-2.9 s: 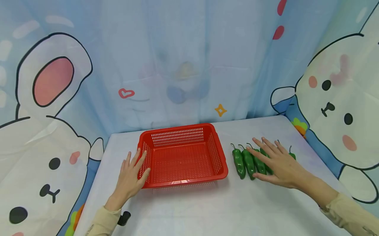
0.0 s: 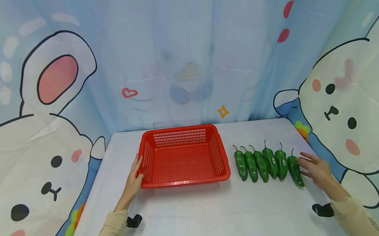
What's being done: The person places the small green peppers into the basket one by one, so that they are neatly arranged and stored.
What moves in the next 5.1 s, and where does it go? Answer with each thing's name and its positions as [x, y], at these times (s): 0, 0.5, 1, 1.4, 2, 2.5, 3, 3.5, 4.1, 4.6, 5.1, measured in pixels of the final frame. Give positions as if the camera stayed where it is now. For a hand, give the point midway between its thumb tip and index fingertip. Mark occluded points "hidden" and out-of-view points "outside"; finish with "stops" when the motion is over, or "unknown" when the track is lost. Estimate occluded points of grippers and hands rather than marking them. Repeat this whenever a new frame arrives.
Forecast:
small green pepper: [295, 170] [295, 170] [297, 172] [299, 170] [308, 174] [299, 179] [280, 180] [242, 177] [207, 162] [192, 159] [178, 155]
right hand: [305, 154] [305, 160] [304, 162] [307, 160] [308, 149] [302, 144] [287, 142] [269, 140] [245, 135] [228, 136] [205, 139]

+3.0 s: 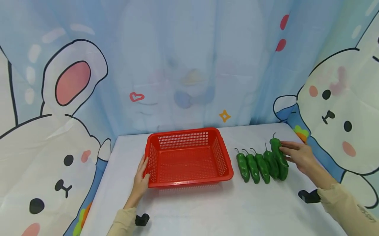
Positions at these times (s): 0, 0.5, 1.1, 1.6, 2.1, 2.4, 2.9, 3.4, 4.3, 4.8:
small green pepper: [278, 151] [260, 151] [235, 145] [219, 147] [196, 148] [188, 151] [173, 162] [158, 168] [158, 171] [158, 171]
right hand: [287, 144] [270, 142] [247, 137] [231, 138] [209, 140] [201, 143] [186, 153] [172, 160] [172, 164] [172, 163]

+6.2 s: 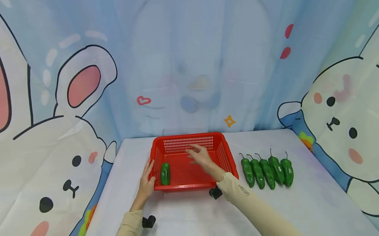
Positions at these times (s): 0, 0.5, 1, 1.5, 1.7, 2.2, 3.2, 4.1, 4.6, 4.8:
right hand: [198, 146] [208, 145] [219, 145] [231, 143] [237, 142] [252, 142] [283, 147] [295, 155] [298, 159] [297, 161]

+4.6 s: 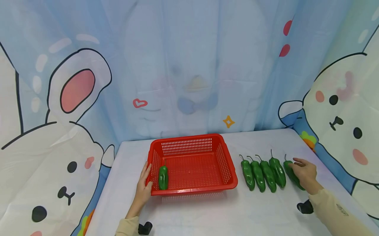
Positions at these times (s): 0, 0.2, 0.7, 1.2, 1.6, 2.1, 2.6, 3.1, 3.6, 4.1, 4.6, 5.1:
small green pepper: [293, 175] [292, 175] [290, 175] [289, 175] [289, 175] [291, 171] [290, 161] [280, 158] [272, 156] [259, 154] [245, 153] [234, 152]
right hand: [300, 160] [299, 162] [298, 164] [299, 165] [298, 165] [303, 163] [300, 154] [291, 150] [282, 147] [270, 145] [258, 143] [248, 142]

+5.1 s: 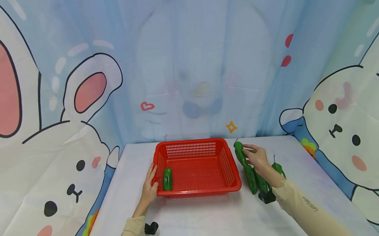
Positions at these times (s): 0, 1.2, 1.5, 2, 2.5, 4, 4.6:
small green pepper: [240, 153] [212, 161] [206, 165] [203, 170] [191, 172] [177, 177] [177, 178]
right hand: [252, 146] [223, 154] [218, 157] [214, 162] [204, 164] [190, 167] [191, 167]

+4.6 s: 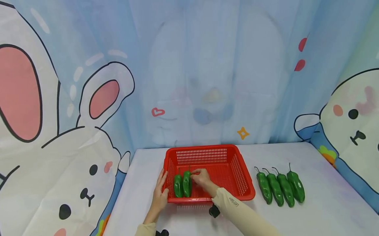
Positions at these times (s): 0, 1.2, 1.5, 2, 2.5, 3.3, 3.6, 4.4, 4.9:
right hand: [202, 173] [218, 162] [223, 160] [233, 158] [245, 156] [271, 156] [276, 157] [291, 164] [294, 168]

